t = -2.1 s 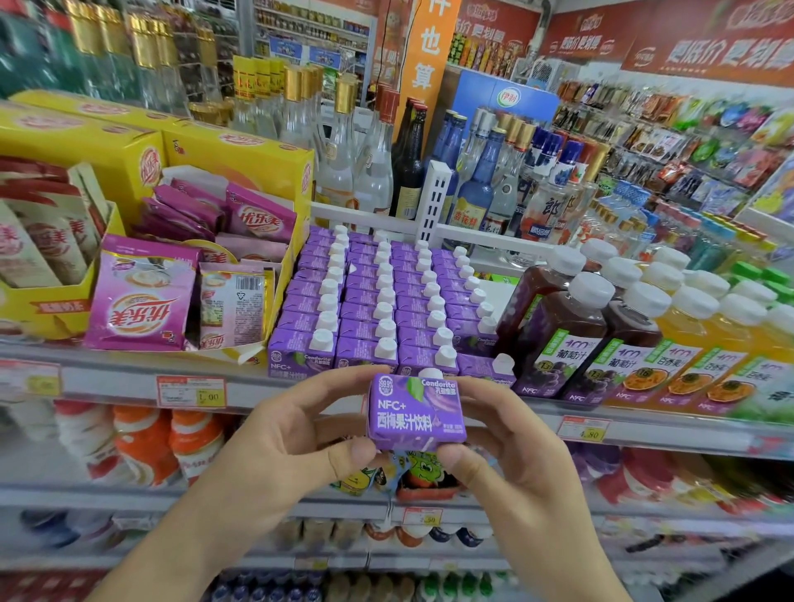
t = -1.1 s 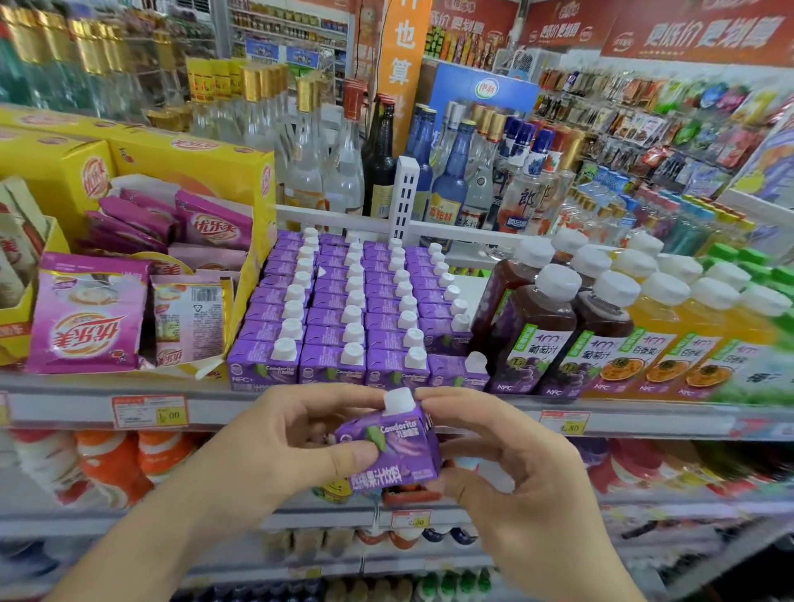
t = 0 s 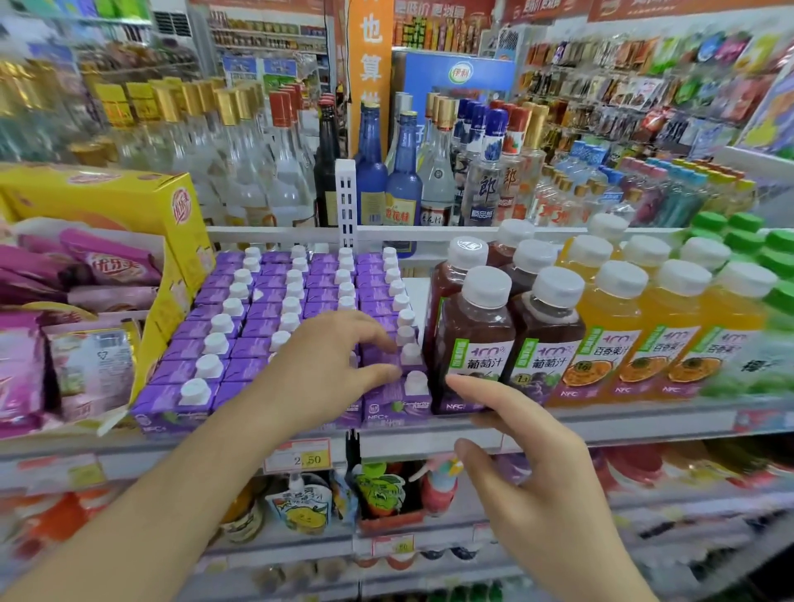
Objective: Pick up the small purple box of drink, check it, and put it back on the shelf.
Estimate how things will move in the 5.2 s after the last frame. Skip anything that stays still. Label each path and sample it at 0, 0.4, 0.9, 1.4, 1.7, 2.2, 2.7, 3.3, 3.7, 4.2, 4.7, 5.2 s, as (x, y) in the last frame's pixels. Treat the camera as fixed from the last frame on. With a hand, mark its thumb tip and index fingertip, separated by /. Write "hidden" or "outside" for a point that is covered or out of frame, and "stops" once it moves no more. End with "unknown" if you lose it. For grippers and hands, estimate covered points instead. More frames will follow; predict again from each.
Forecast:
small purple juice carton with white cap: (321, 355) (326, 349) (316, 347) (254, 463) (244, 467) (196, 507) (207, 500) (186, 490) (177, 514) (188, 496) (217, 486) (209, 505)
left hand: (403, 366)/(398, 344) (354, 355)/(352, 351) (317, 310)/(321, 312) (275, 375)/(304, 394) (240, 479)/(247, 419) (212, 566)/(220, 441) (217, 549)/(227, 456) (163, 513)/(204, 434) (189, 505)/(223, 460) (143, 493)/(215, 441) (192, 481)/(234, 448) (188, 480)/(264, 481)
right hand: (462, 448)/(449, 384) (448, 456)/(436, 392) (431, 460)/(420, 397) (315, 479)/(298, 399) (307, 497)/(325, 416) (262, 521)/(271, 432) (239, 548)/(248, 461) (262, 520)/(266, 439) (222, 550)/(246, 456) (264, 527)/(262, 443) (275, 491)/(296, 427) (244, 510)/(248, 458)

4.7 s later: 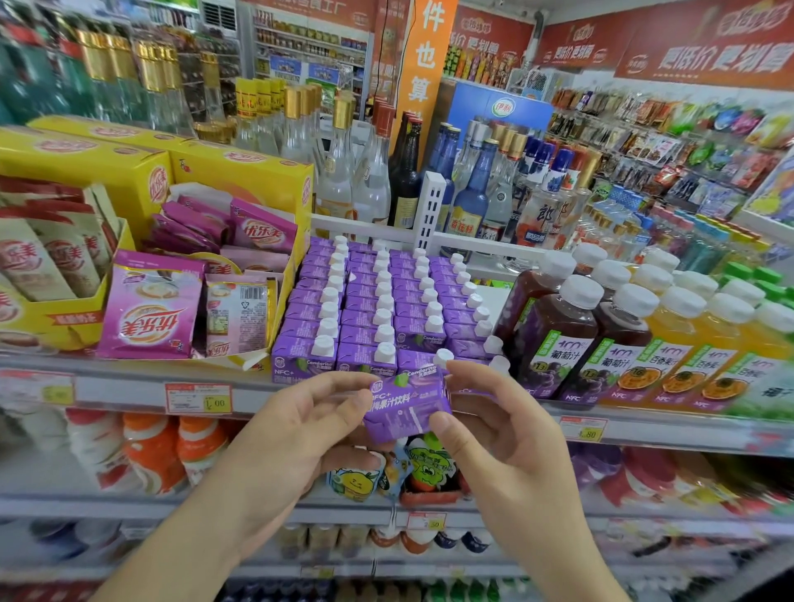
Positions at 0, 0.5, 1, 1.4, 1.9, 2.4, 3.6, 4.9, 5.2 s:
small purple juice carton with white cap: (407, 402) (397, 417) (393, 404) (402, 403) (414, 388) (428, 402) (419, 326) hidden hidden
small purple juice carton with white cap: (363, 335) (363, 335) (363, 335) (363, 335) (363, 335) (363, 335) (363, 335) (382, 341) (380, 357)
left hand: (367, 403)/(383, 387) (382, 396)/(416, 413) (354, 374)/(415, 387) (403, 391)/(410, 380) (385, 415)/(378, 352) (401, 442)/(406, 382) (351, 387)/(349, 338) (367, 354)/(362, 284) (356, 377)/(362, 332)
right hand: (437, 417)/(448, 374) (392, 436)/(394, 397) (420, 438)/(436, 381) (395, 456)/(409, 362) (447, 416)/(455, 368) (459, 428)/(463, 386) (440, 335)/(431, 324) (418, 312)/(405, 305) (411, 388)/(413, 323)

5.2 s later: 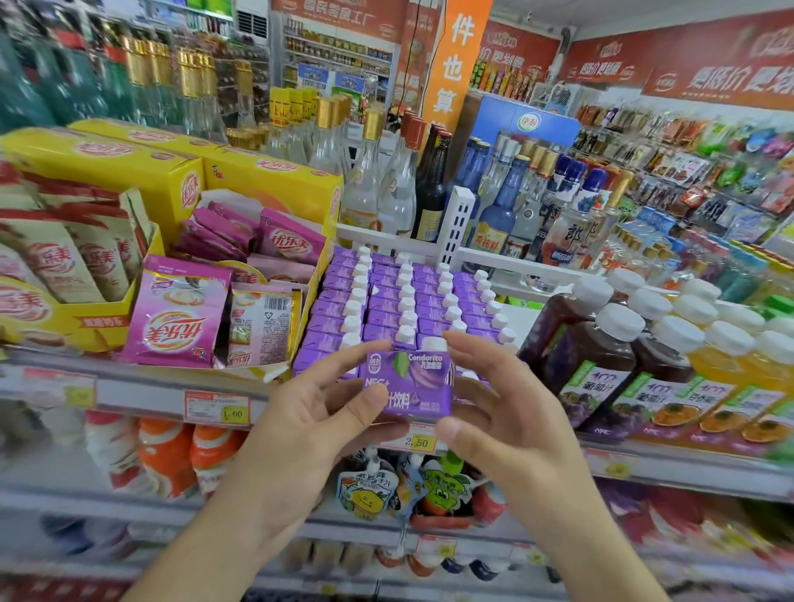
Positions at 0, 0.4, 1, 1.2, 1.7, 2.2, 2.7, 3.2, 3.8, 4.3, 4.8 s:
small purple juice carton with white cap: (408, 381) (420, 408) (405, 427) (414, 417) (411, 415) (396, 412) (402, 416) (394, 424) (406, 358) (390, 333) (379, 348)
left hand: (382, 401)/(390, 352) (400, 420)/(404, 364) (369, 414)/(390, 382) (372, 417)/(379, 381) (377, 412)/(395, 380) (360, 410)/(376, 380) (349, 378)/(397, 416) (378, 422)/(399, 404) (384, 375)/(375, 323) (339, 386)/(350, 346) (328, 391)/(344, 347)
right hand: (442, 418)/(445, 348) (426, 427)/(442, 366) (404, 468)/(427, 396) (413, 458)/(445, 384) (401, 452)/(424, 388) (409, 450)/(427, 366) (439, 424)/(449, 378) (414, 461)/(432, 384) (442, 360)/(440, 351) (429, 332)/(421, 327) (408, 342)/(398, 336)

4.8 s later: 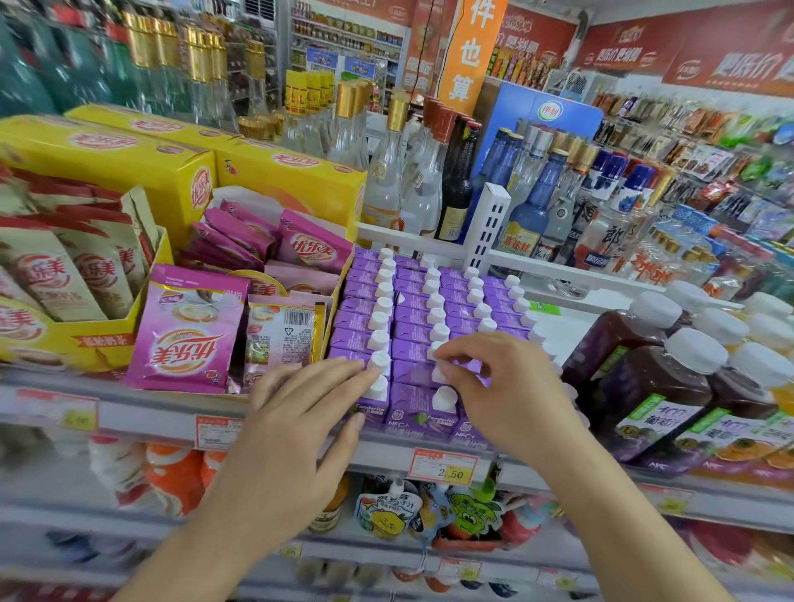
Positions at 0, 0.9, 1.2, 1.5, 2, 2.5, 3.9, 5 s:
small purple juice carton with white cap: (354, 357) (374, 334) (408, 383) (422, 420) (459, 457) (476, 454) (466, 482) (468, 479)
left hand: (359, 421)/(376, 370) (341, 412)/(341, 360) (379, 398)/(368, 316) (384, 428)/(382, 383) (430, 484)/(417, 414) (461, 513)/(445, 407) (495, 544)/(476, 434) (467, 542)/(459, 445)
right hand: (446, 364)/(434, 356) (420, 316)/(396, 313) (450, 351)/(432, 340) (463, 472)/(469, 385) (487, 499)/(506, 433) (500, 491)/(513, 419) (478, 520)/(507, 419) (489, 525)/(523, 435)

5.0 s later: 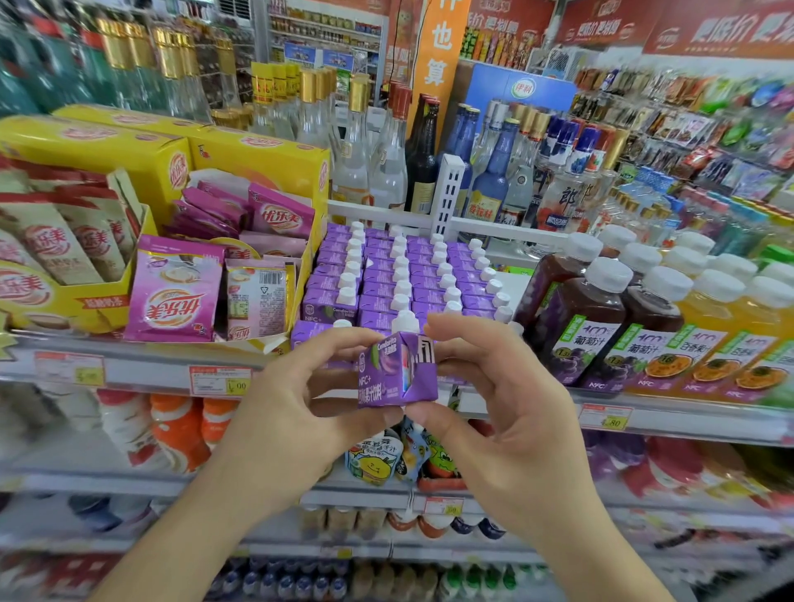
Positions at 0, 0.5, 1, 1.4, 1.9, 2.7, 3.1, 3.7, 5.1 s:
small purple juice carton with white cap: (397, 369) (405, 372) (400, 396) (370, 287) (324, 304) (323, 313) stops
small purple juice carton with white cap: (328, 305) (328, 305) (328, 305) (328, 305) (328, 305) (329, 291) (356, 273) (371, 347) (391, 366)
left hand: (402, 421)/(393, 348) (378, 387)/(388, 354) (371, 434)/(394, 361) (334, 366)/(323, 304) (314, 366)/(316, 316) (314, 345)/(318, 316) (316, 320)/(293, 242) (371, 397)/(353, 318) (352, 375)/(367, 338)
right hand: (418, 406)/(437, 330) (438, 361)/(429, 339) (427, 362)/(424, 361) (397, 279)/(403, 281) (344, 304)/(343, 300) (349, 283)/(344, 283) (388, 250)/(375, 240) (390, 387)/(394, 305) (390, 397)/(410, 338)

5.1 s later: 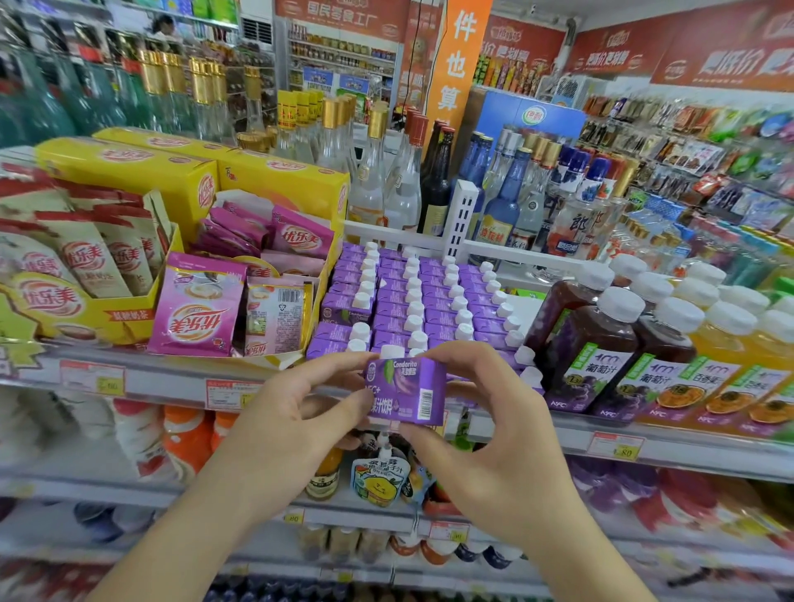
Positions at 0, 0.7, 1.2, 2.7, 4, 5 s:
small purple juice carton with white cap: (406, 389) (394, 391) (394, 378) (377, 288) (336, 311) (336, 311)
small purple juice carton with white cap: (396, 324) (396, 324) (396, 324) (396, 324) (396, 324) (401, 302)
left hand: (367, 396)/(383, 360) (377, 399)/(392, 373) (351, 378)/(367, 360) (353, 363)/(352, 334) (345, 373)/(350, 321) (371, 344)/(366, 299)
right hand: (405, 420)/(426, 362) (397, 430)/(414, 347) (428, 411)/(435, 350) (408, 290)/(404, 289) (408, 302)/(397, 296) (422, 290)/(422, 282)

